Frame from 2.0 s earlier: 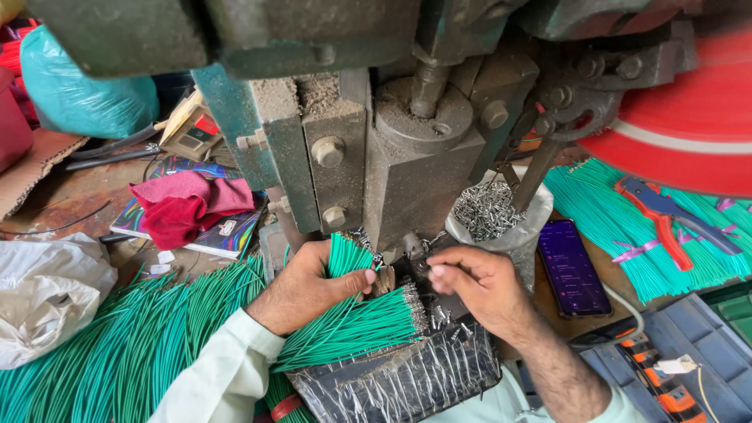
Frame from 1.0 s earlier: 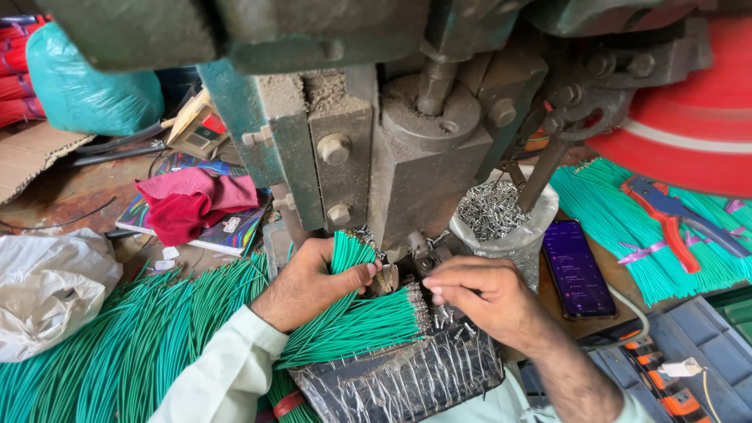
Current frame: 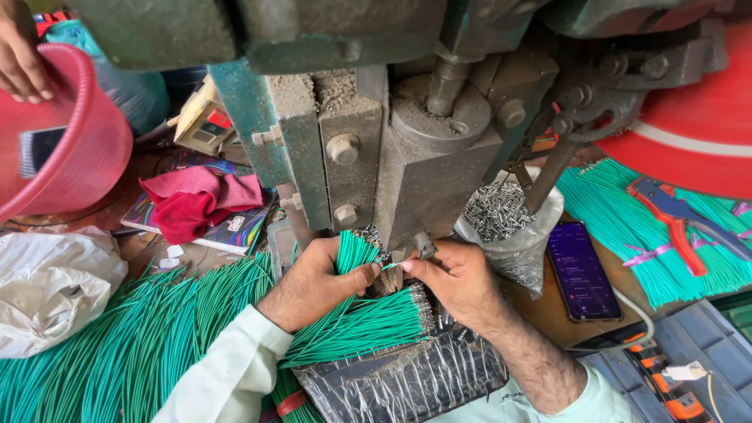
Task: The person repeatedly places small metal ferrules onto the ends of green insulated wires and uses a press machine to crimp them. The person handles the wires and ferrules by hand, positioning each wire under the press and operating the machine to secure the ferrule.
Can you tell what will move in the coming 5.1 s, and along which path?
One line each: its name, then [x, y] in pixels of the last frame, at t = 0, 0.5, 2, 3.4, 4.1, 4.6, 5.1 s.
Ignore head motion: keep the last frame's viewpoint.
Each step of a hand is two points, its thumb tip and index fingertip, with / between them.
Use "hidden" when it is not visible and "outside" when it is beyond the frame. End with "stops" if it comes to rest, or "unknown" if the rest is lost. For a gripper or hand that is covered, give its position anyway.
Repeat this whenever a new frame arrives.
right hand: [409, 266]/[405, 265] [422, 287]/[411, 277] [417, 283]/[407, 269] [411, 266]/[404, 258] [441, 297]/[437, 294] [408, 266]/[405, 263] [408, 266]/[406, 262]

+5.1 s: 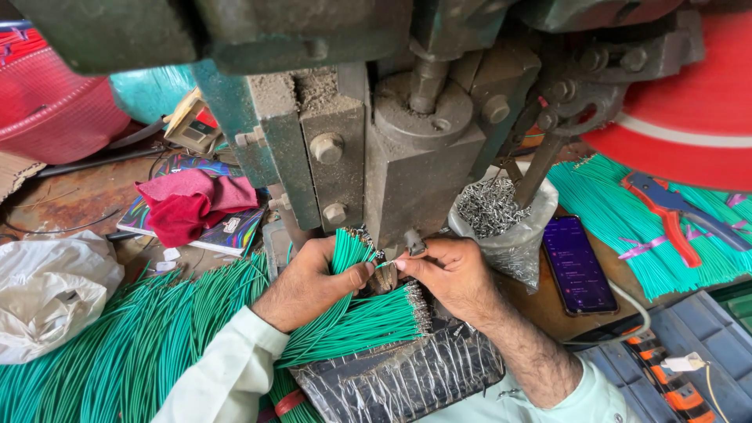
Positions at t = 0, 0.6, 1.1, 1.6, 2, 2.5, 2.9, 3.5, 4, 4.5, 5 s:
left hand: [369, 270]/[368, 272] [372, 280]/[369, 280] [368, 272]/[366, 276] [369, 270]/[367, 275] [372, 275]/[370, 278] [368, 273]/[368, 275] [367, 273]/[367, 276] [378, 285]/[375, 272] [370, 271]/[376, 263] [373, 277]/[370, 279] [370, 279]/[368, 275]
right hand: [402, 265]/[400, 261] [467, 335]/[471, 327] [406, 263]/[400, 259] [404, 266]/[400, 262] [460, 331]/[452, 319] [413, 266]/[405, 254] [402, 264]/[400, 260] [469, 230]/[461, 220] [514, 200]/[503, 194] [456, 320]/[452, 315] [454, 261]/[444, 252]

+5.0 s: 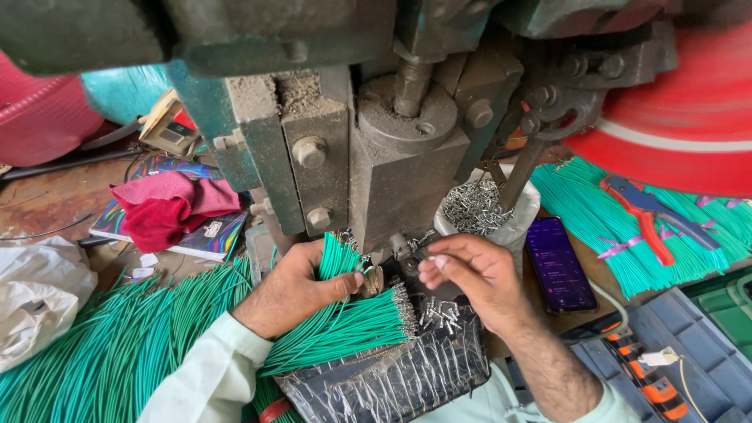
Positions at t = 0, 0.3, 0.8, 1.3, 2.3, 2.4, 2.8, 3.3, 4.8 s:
right hand: [441, 262]/[431, 253] [401, 259]/[397, 254] [390, 268]/[386, 264] [398, 280]/[389, 269] [438, 303]/[429, 294] [436, 300]/[435, 295] [447, 275]/[438, 268] [394, 262]/[388, 260] [434, 302]/[427, 296]

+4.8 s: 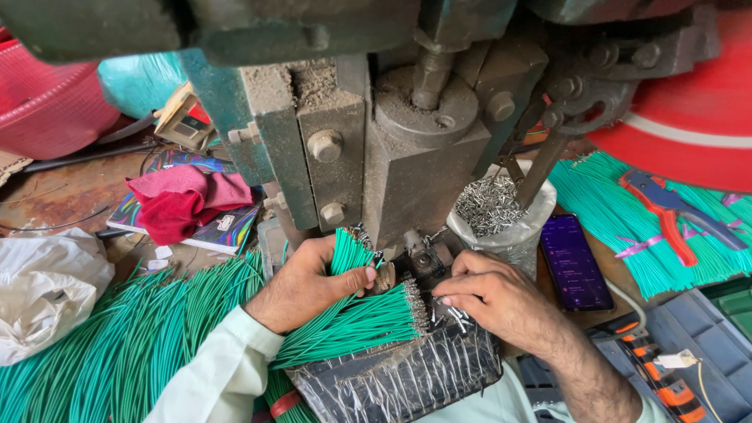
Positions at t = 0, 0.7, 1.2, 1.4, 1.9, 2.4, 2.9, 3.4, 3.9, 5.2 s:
right hand: [445, 299]/[438, 292] [410, 266]/[404, 260] [404, 258]/[400, 253] [401, 266]/[398, 262] [452, 292]/[450, 285] [435, 258]/[430, 253] [400, 263]/[400, 262] [425, 280]/[413, 271] [426, 263]/[419, 255] [455, 287]/[456, 281]

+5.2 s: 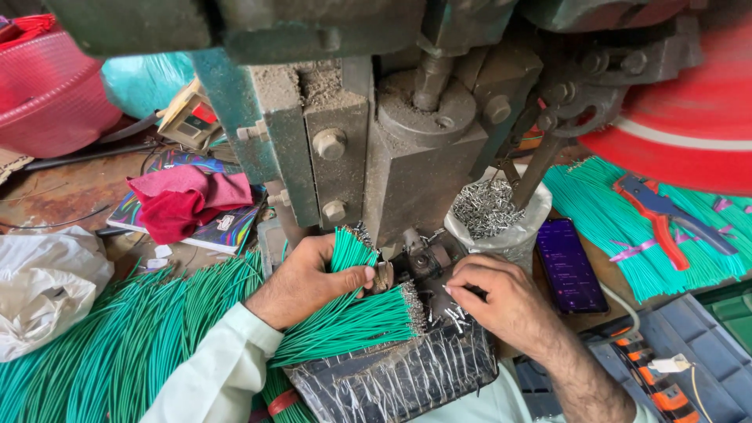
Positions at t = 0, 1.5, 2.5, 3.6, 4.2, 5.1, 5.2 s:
right hand: [452, 290]/[453, 284] [439, 290]/[428, 282] [436, 262]/[423, 255] [414, 284]/[405, 274] [421, 267]/[412, 261] [399, 262]/[394, 261] [398, 265]/[393, 262]

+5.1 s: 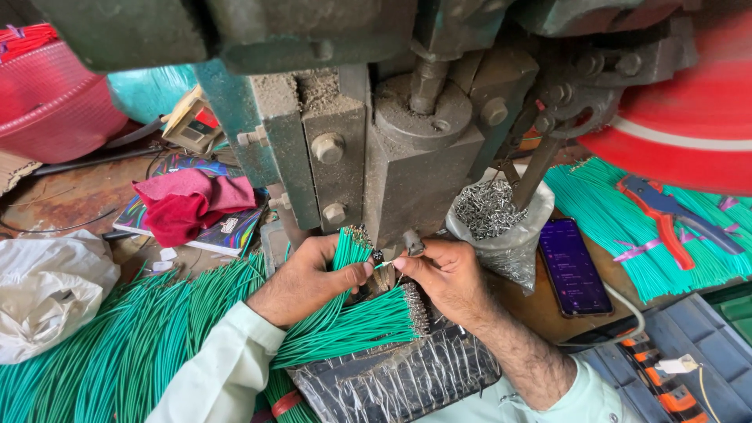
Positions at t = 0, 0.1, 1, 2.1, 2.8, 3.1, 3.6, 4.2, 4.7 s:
right hand: [401, 262]/[396, 261] [399, 265]/[395, 263] [400, 264]/[395, 262] [407, 262]/[399, 256] [402, 269]/[397, 263] [451, 290]/[443, 281] [441, 270]/[432, 263] [400, 265]/[396, 259] [427, 287]/[416, 280]

